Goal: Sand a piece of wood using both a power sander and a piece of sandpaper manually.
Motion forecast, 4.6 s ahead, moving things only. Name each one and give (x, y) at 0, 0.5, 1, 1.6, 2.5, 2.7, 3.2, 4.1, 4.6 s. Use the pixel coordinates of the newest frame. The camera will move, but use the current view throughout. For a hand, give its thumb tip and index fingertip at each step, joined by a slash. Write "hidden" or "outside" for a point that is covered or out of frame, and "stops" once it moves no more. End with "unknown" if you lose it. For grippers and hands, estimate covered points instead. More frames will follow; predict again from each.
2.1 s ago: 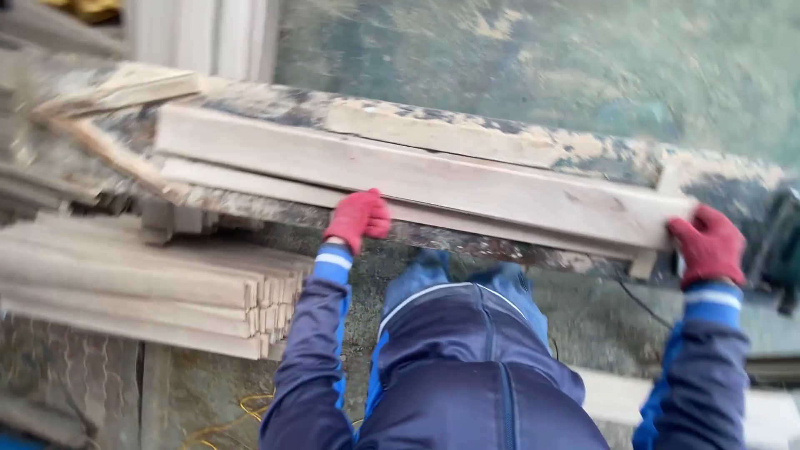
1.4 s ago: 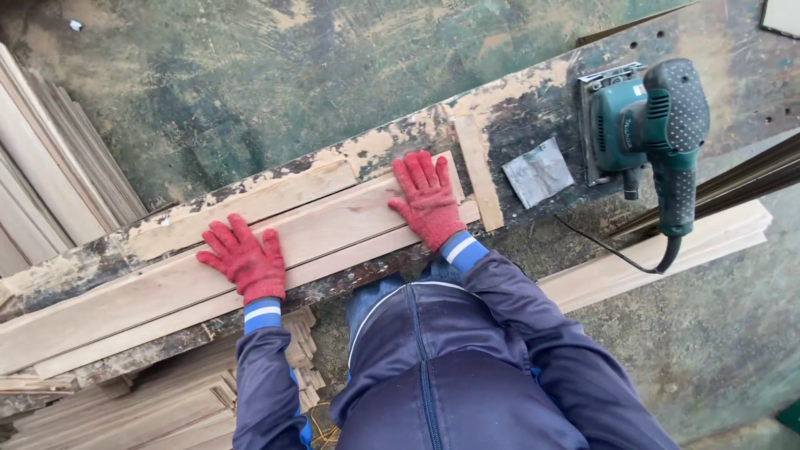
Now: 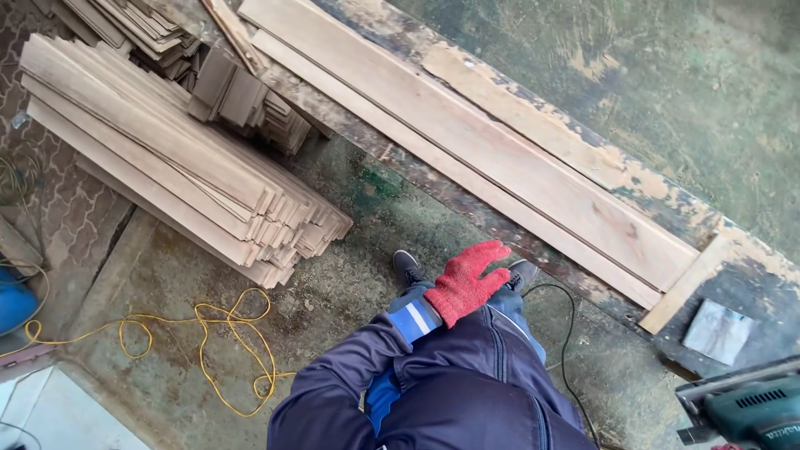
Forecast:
teal power sander: hidden (551, 221) (448, 113) (425, 84) (328, 8) outside (333, 12) (517, 140) (462, 115)
left hand: (507, 276)/(508, 254) (523, 278)/(532, 251) (491, 123)/(500, 129) (469, 91)/(475, 101) outside/(371, 17) outside (362, 1)/(377, 26) (545, 165)/(551, 180) (498, 135)/(506, 142)

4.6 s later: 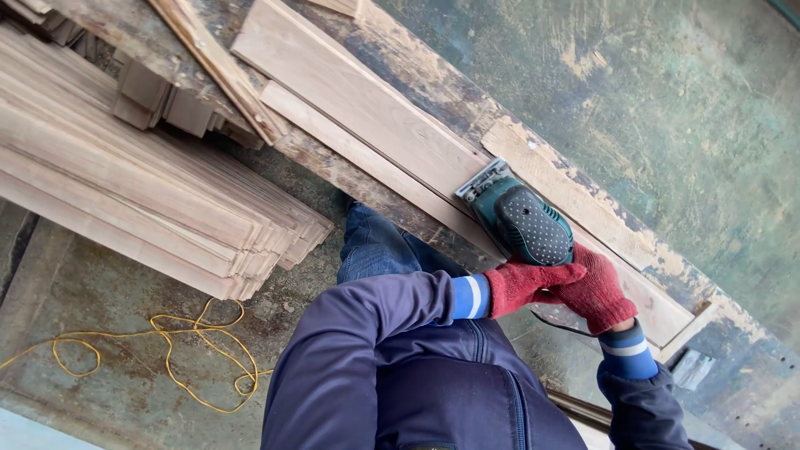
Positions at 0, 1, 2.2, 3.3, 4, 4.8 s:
teal power sander: (519, 219) (317, 70) (542, 221) (547, 254) (353, 140) (318, 121)
left hand: (577, 274)/(571, 263) (383, 82)/(384, 90) (618, 262)/(578, 242) (608, 308)/(594, 296) (410, 152)/(406, 152) (364, 171)/(383, 147)
right hand: (536, 270)/(552, 266) (369, 102)/(361, 97) (571, 263)/(563, 245) (573, 305)/(582, 302) (404, 212)/(422, 177) (396, 215)/(413, 181)

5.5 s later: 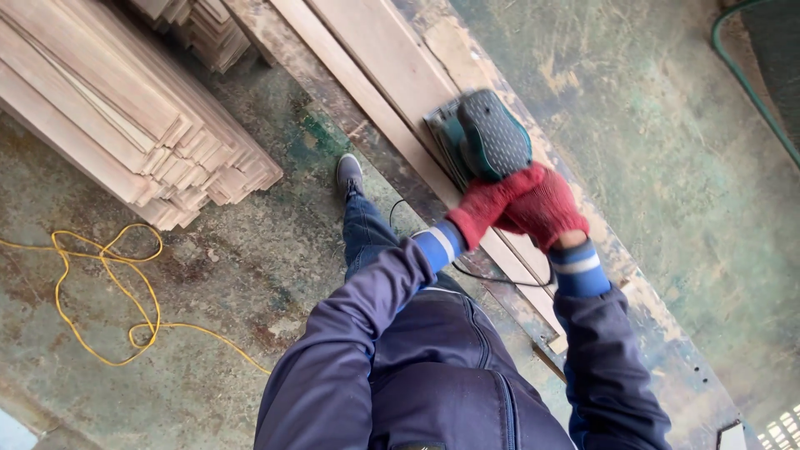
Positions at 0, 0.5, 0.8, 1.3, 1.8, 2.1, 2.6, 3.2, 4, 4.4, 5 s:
teal power sander: (481, 138) (579, 265) (579, 266) (516, 212) (540, 254) (597, 313) (651, 351) (615, 323) (546, 279) (605, 317) (649, 371)
left hand: (553, 159)/(521, 165) (637, 318)/(611, 322) (633, 322)/(608, 321) (570, 246)/(545, 243) (573, 281)/(553, 280) (655, 371)/(612, 342) (719, 423)/(668, 394) (661, 369)/(625, 359) (554, 295)/(551, 292) (637, 355)/(607, 345) (703, 435)/(673, 425)
right hand: (503, 188)/(518, 184) (581, 316)/(593, 313) (588, 314)/(594, 312) (526, 285)/(547, 259) (543, 313)/(565, 297) (591, 373)/(608, 351) (634, 399)/(646, 391) (636, 376)/(635, 358) (564, 326)/(568, 315) (629, 362)/(614, 345) (643, 415)/(647, 404)

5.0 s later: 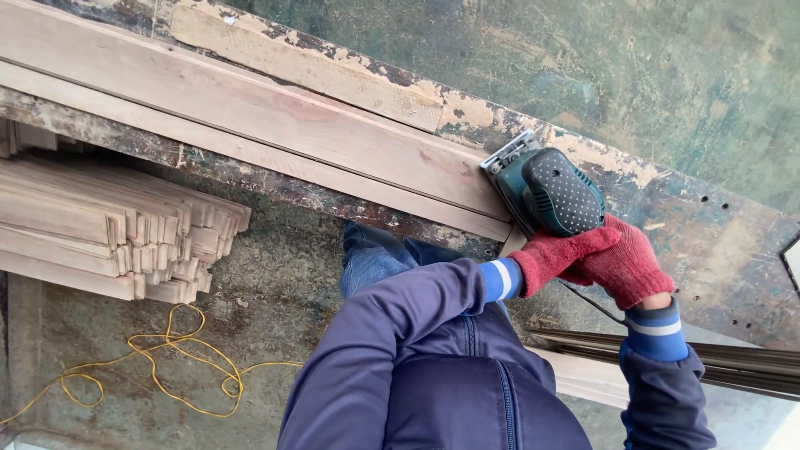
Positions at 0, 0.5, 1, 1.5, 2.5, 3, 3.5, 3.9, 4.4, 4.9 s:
teal power sander: (546, 190) (469, 173) (385, 127) (277, 96) (344, 125) (449, 176) (548, 193) (478, 177) (319, 140) (484, 178)
left hand: (611, 239)/(605, 242) (501, 213)/(491, 211) (361, 140)/(369, 140) (190, 76)/(220, 84) (338, 138)/(350, 139) (529, 222)/(499, 210) (615, 271)/(595, 257) (555, 236)/(532, 222) (367, 176)/(390, 179) (565, 309)/(564, 283)
right hand: (570, 248)/(579, 231) (469, 239)/(478, 200) (301, 163)/(321, 146) (144, 98)/(174, 88) (322, 159)/(340, 152) (485, 233)/(489, 222) (577, 265)/(581, 255) (521, 238)/(517, 228) (419, 218)/(423, 213) (545, 307)/(559, 293)

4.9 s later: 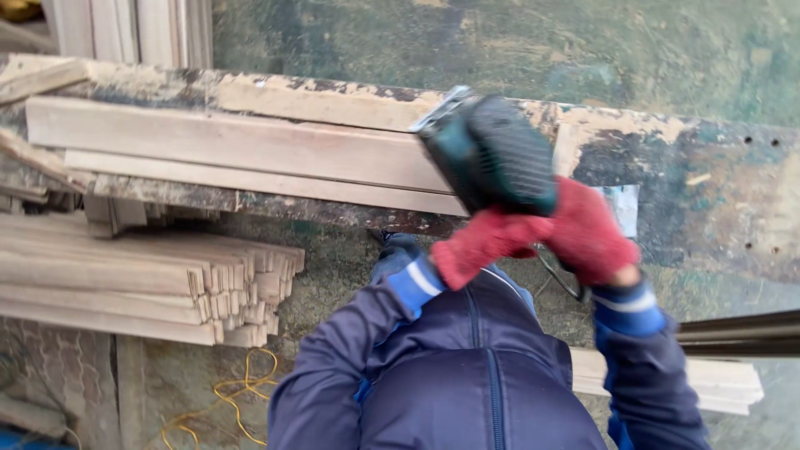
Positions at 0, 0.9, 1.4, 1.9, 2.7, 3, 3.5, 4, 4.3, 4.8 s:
teal power sander: (488, 156) (703, 177) stops
grey sandpaper piece: (619, 209) (619, 209) (602, 191) (249, 147) (423, 141) (218, 108) (281, 90) (366, 133) (399, 147) (332, 151)
left hand: (535, 217)/(542, 201) (375, 242)/(378, 238) (242, 198)/(231, 187) (182, 105)/(147, 70) (188, 88)/(162, 55) stops
right hand: (517, 222)/(533, 208) (636, 207)/(668, 181) (583, 199)/(591, 199) (231, 186)/(233, 143) (366, 142)/(402, 126) (194, 147)/(207, 100) (238, 125)/(264, 91) (327, 145)/(358, 123) (346, 154)/(374, 136) (292, 164)/(319, 138)

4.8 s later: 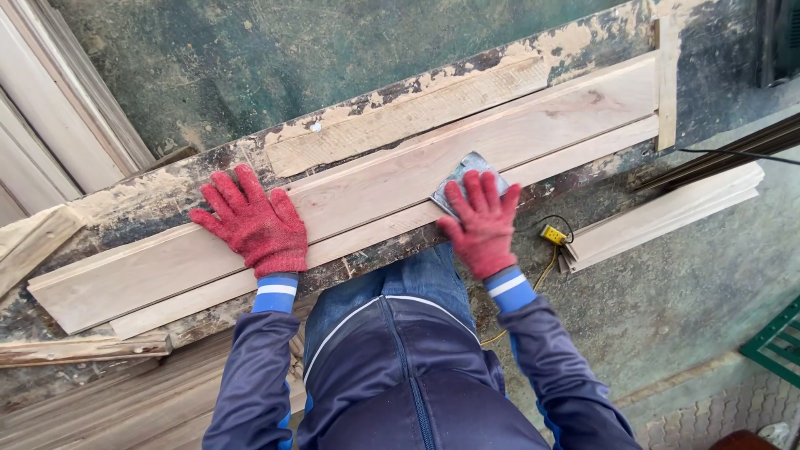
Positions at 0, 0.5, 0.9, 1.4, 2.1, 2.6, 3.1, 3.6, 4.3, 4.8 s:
grey sandpaper piece: (469, 184) (430, 175) (359, 184) (509, 126) (546, 115) (640, 76) (607, 101) (495, 169) (448, 171) (460, 172)
left hand: (285, 194)/(243, 170) (286, 197)/(242, 172) (286, 199)/(244, 174) (288, 197)/(247, 172) (351, 170)/(309, 148) (385, 158)/(339, 142) (370, 174)/(319, 160) (307, 187)/(247, 187) (302, 185)/(244, 184) (299, 185)/(242, 182)
right hand: (441, 220)/(455, 178) (417, 212)/(417, 178) (350, 241)/(351, 190) (460, 166)/(490, 121) (503, 166)/(526, 119) (571, 132)/(603, 80) (592, 139)/(585, 112) (485, 191)/(467, 155) (457, 203)/(430, 179) (465, 202)/(440, 181)

